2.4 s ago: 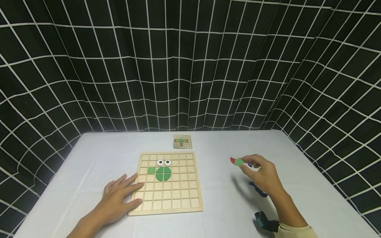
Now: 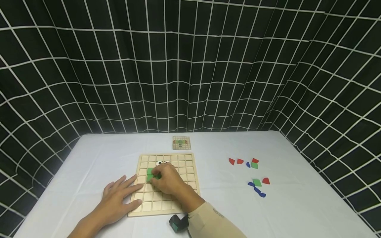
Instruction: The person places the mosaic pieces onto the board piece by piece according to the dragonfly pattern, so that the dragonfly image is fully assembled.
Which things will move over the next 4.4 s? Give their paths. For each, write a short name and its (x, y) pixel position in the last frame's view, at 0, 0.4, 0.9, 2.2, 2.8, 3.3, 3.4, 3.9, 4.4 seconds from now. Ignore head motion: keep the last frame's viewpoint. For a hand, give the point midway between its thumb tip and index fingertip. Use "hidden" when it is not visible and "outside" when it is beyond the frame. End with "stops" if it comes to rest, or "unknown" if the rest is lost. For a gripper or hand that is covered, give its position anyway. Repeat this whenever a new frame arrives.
red quarter-circle mosaic piece: (232, 161) (232, 161) (232, 161) (232, 161) (228, 163) (227, 163) (227, 162) (224, 154) (205, 145)
right hand: (154, 178) (154, 178) (165, 163) (237, 152) (234, 161) (232, 164) (232, 165) (229, 155) (209, 146)

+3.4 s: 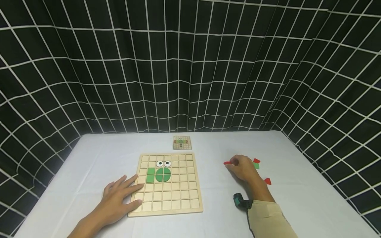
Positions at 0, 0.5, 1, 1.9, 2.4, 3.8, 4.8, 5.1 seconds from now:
red quarter-circle mosaic piece: (228, 163) (225, 155) (206, 145) (158, 157) (147, 164) (143, 172) stops
right hand: (233, 165) (230, 155) (210, 146) (162, 157) (150, 164) (146, 172) (181, 158) (197, 159)

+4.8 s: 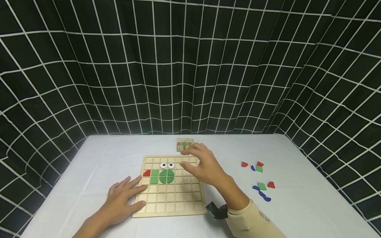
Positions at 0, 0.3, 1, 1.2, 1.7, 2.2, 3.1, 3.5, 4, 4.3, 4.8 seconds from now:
red quarter-circle mosaic piece: (244, 165) (244, 165) (244, 164) (244, 164) (243, 164) (237, 164) (235, 166) (234, 164) (228, 158) (223, 153) (200, 150)
right hand: (185, 159) (201, 160) (239, 154) (243, 157) (246, 164) (241, 164) (241, 168) (241, 167) (235, 158) (229, 154) (207, 151)

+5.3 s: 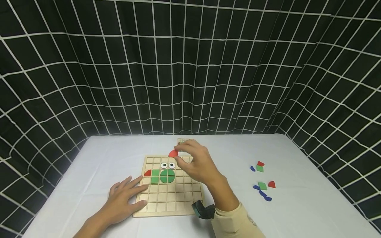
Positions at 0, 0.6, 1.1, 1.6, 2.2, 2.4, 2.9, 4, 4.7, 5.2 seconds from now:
red quarter-circle mosaic piece: (173, 153) (152, 164) (147, 175) (146, 181) stops
right hand: (179, 154) (157, 164) (151, 175) (151, 180) (151, 175) (157, 167) (188, 151) (262, 165) (266, 183) (266, 186)

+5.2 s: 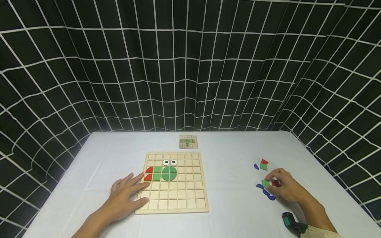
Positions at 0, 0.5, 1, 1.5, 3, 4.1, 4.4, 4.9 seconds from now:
green square mosaic piece: (266, 184) (266, 184) (267, 183) (267, 179) (219, 174) (216, 172) (209, 165) (189, 161)
right hand: (270, 185) (271, 187) (272, 185) (273, 180) (223, 175) (222, 171) (215, 165) (195, 160)

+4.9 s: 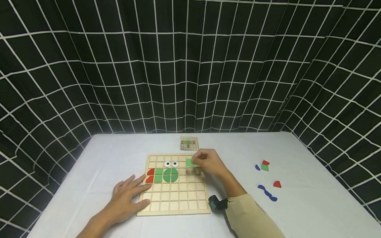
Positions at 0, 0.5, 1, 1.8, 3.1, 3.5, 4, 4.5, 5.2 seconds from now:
green square mosaic piece: (190, 163) (183, 165) (183, 170) stops
green square mosaic piece: (265, 168) (265, 168) (265, 168) (265, 168) (265, 168) (265, 168) (264, 167) (265, 167) (263, 153)
right hand: (196, 161) (189, 163) (188, 168) (196, 159) (270, 152) (273, 160) (271, 167) (273, 168) (269, 153)

